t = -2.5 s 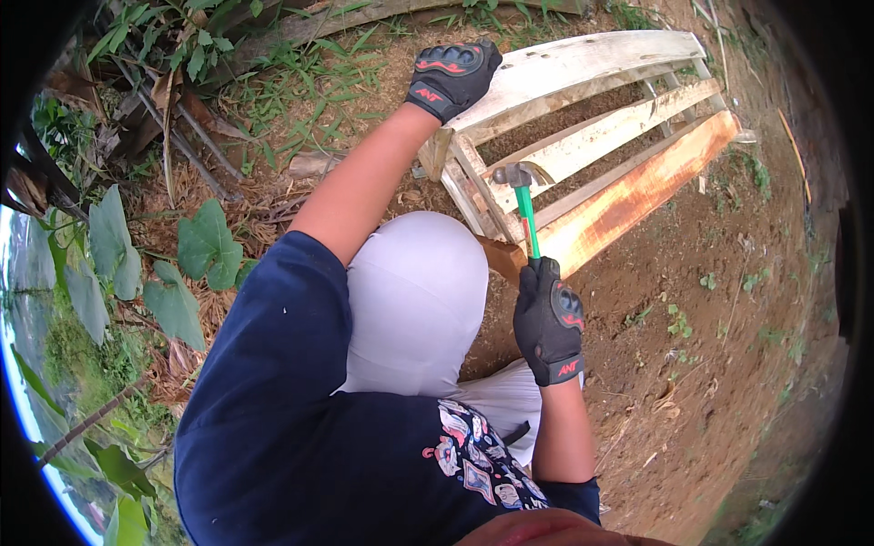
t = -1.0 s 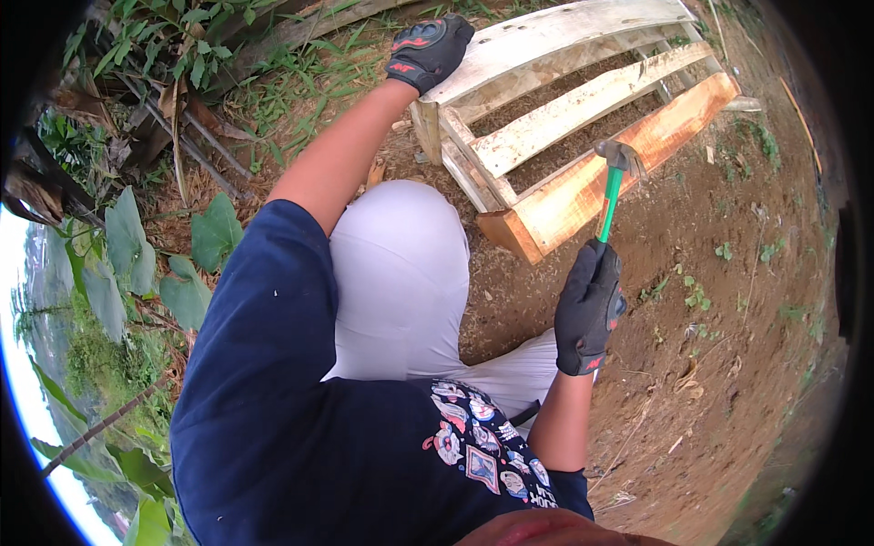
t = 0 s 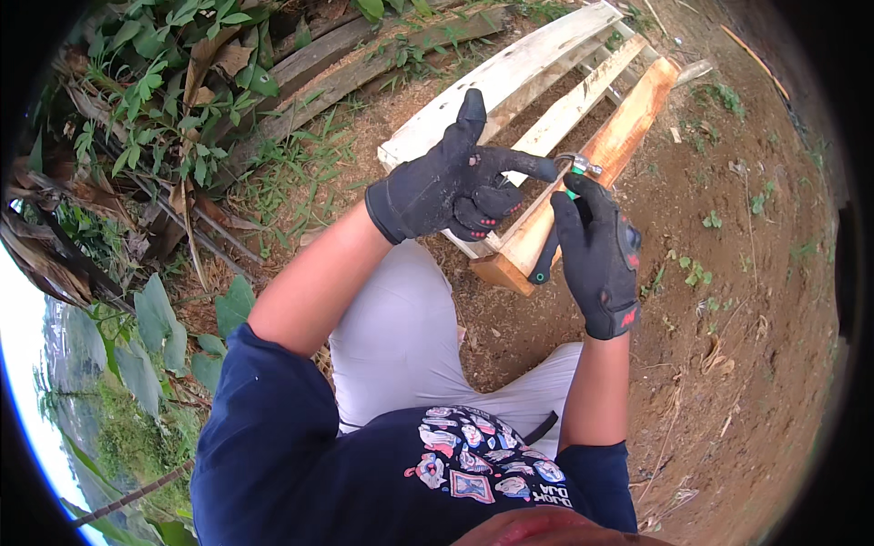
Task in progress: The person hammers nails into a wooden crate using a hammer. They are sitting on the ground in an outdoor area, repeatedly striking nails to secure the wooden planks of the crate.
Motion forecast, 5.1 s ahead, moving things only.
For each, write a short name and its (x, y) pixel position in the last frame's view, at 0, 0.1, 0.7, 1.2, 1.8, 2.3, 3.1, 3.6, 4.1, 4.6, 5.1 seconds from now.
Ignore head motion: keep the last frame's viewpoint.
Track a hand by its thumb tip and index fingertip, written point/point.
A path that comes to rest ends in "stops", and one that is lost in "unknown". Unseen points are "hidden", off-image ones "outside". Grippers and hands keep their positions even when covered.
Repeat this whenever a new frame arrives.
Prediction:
green-handled claw hammer: (569, 194) (569, 194) (569, 194) (569, 194) (569, 194) (569, 194) (569, 194) (569, 194) (569, 194) (569, 194) (595, 212)
small metal nail: hidden hidden hidden hidden hidden hidden (567, 194) (549, 194) (530, 194) (399, 226) hidden
left hand: (471, 88)/(553, 182) (480, 96)/(567, 194) (546, 163)/(588, 233) (586, 232)/(593, 202) (565, 214)/(570, 194) (570, 204)/(571, 194) (557, 177)/(564, 183) (569, 191)/(572, 196) (508, 202)/(511, 177) (386, 240)/(386, 223) (412, 229)/(413, 224)
right hand: (561, 200)/(574, 189) (571, 207)/(580, 194) (559, 234)/(559, 225) (610, 219)/(601, 213) (580, 217)/(574, 214) (586, 217)/(574, 212) (606, 232)/(595, 229) (615, 230)/(605, 225) (555, 197)/(539, 197) (430, 230)/(432, 219) (575, 220)/(599, 229)

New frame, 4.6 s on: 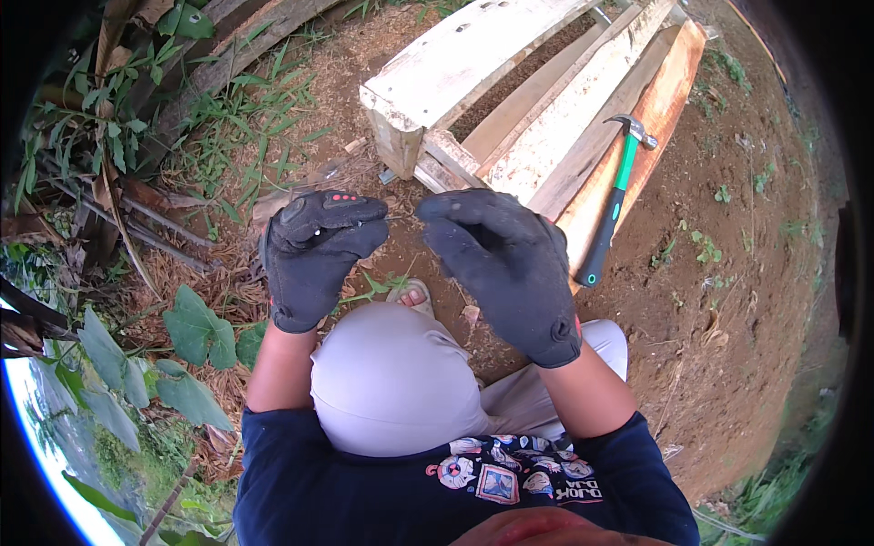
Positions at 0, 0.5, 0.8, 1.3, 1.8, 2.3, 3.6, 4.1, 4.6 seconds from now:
green-handled claw hammer: (619, 191) (633, 185) (625, 181) (674, 197) (700, 217) (546, 309) (552, 269) (545, 265) (562, 271)
slatted wooden crate: (546, 123) (546, 123) (534, 136) (581, 156) (603, 139) stops
small metal nail: (397, 217) hidden hidden hidden (435, 245) hidden hidden (464, 293) hidden
left hand: (375, 235)/(374, 211) (397, 196)/(396, 189) (368, 87)/(374, 82) (442, 138)/(444, 132) (427, 218)/(428, 212) (472, 268)/(471, 262) (466, 274)/(467, 268) (470, 275)/(471, 268) (477, 275)/(477, 267)
right hand: (453, 227)/(452, 207) (614, 195)/(631, 203) (614, 180)/(611, 189) (664, 200)/(664, 204) (699, 240)/(704, 239) (547, 332)/(549, 315) (547, 282)/(545, 272) (543, 281)/(548, 267) (559, 288)/(559, 276)

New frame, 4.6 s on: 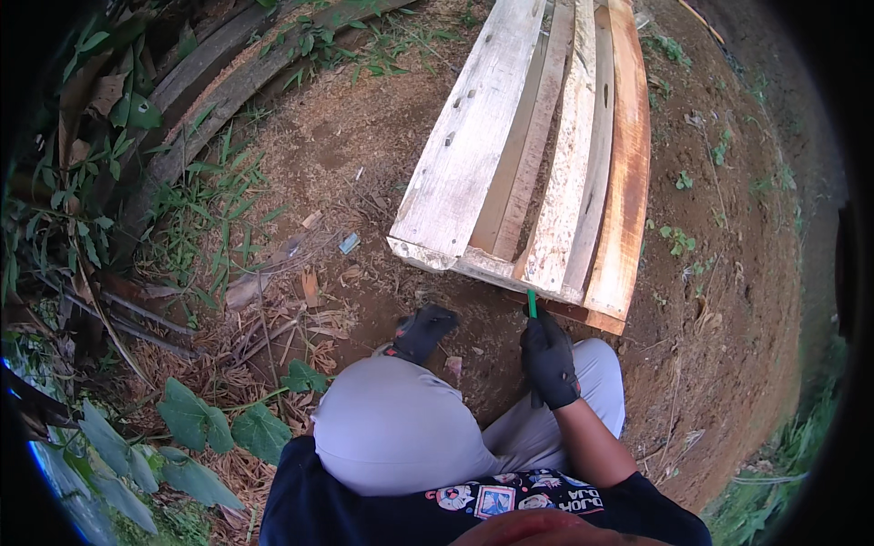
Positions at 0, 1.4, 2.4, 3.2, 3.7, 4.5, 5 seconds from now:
green-handled claw hammer: (533, 307) (528, 309) (517, 308) stops
left hand: (452, 326)/(451, 318) (467, 325)/(470, 320) (475, 273)/(478, 253) (477, 273)/(479, 248) (483, 274)/(483, 245) (479, 267)/(480, 249) (479, 266)/(478, 251)
right hand: (532, 324)/(531, 311) (528, 324)/(521, 314) (522, 322)/(516, 310) stops

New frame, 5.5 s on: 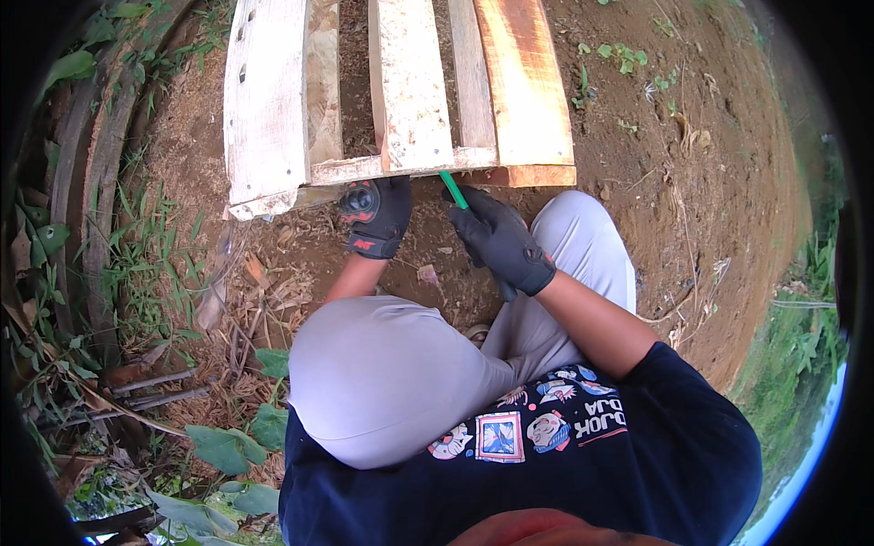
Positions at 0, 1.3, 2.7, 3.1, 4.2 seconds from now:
green-handled claw hammer: (456, 195) (469, 198) (471, 187) (486, 177) (484, 174)
left hand: (400, 165)/(393, 142) (409, 166)/(391, 134) (421, 163)/(416, 164) (425, 157)/(425, 152) (426, 158)/(426, 152)
right hand: (456, 212)/(454, 194) (474, 218)/(463, 206) (473, 206)/(462, 202) (484, 198)/(471, 188) (480, 197)/(469, 191)

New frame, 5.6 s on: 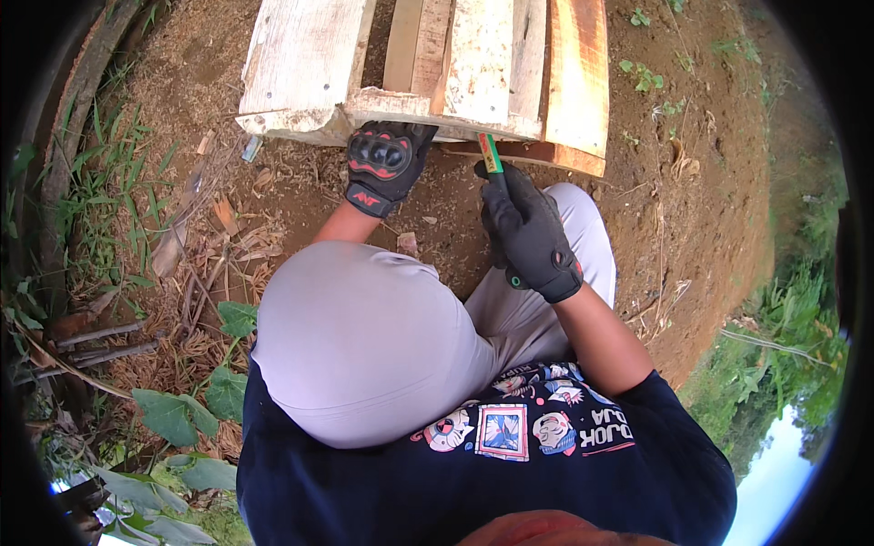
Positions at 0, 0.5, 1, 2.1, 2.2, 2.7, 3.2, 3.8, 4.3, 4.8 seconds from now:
green-handled claw hammer: (492, 160) (508, 152) (498, 152) (509, 152) (493, 153) (503, 149) stops
left hand: (420, 136)/(430, 121) (419, 141)/(436, 109) (421, 144)/(442, 113) (431, 141)/(451, 118) (425, 139)/(445, 114) (424, 144)/(429, 118) (459, 122)/(451, 116) (449, 123)/(455, 113) (448, 128)/(453, 120) (450, 132)/(443, 124)
right hand: (489, 196)/(489, 180) (495, 181)/(488, 169) (497, 182)/(492, 188) (493, 181)/(494, 192) (488, 186)/(490, 198) (505, 180)/(500, 194) (507, 177)/(499, 193) (510, 181)/(503, 195) (507, 178)/(500, 194) (507, 179)/(497, 187)

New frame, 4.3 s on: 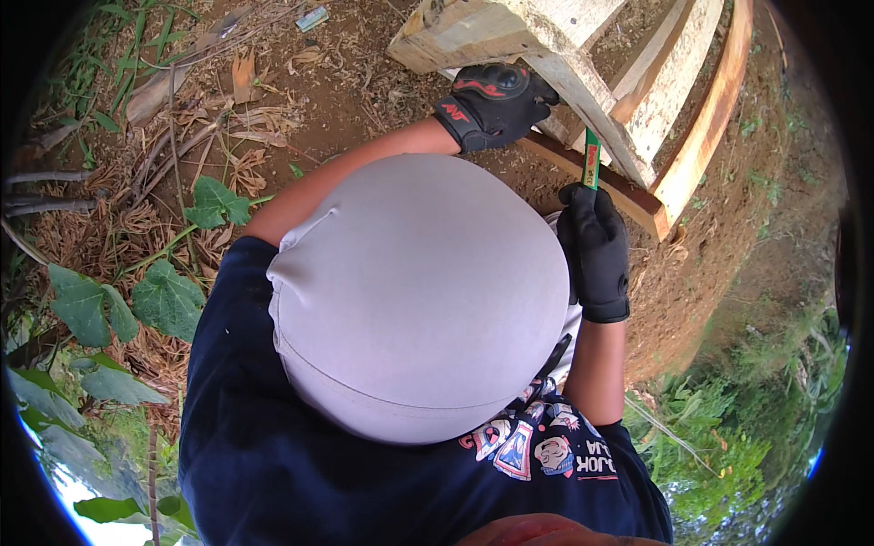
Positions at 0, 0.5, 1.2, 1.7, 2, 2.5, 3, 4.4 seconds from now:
green-handled claw hammer: (591, 164) (588, 163) (583, 151) (576, 149) (563, 147) (552, 148) (550, 151) (555, 168)
left hand: (539, 111)/(541, 105) (540, 115)/(532, 103) (542, 116)/(519, 91) (539, 120)/(523, 96) (540, 122)/(522, 104) (537, 118)/(514, 104) (537, 115)/(519, 98) (539, 110)/(539, 101)
right hand: (585, 190)/(564, 198) (581, 191)/(562, 190) (584, 179)/(563, 165) (584, 191)/(556, 170) (575, 184)/(540, 171) (550, 185)/(523, 184) (546, 187)/(518, 186) (559, 200)/(532, 203)

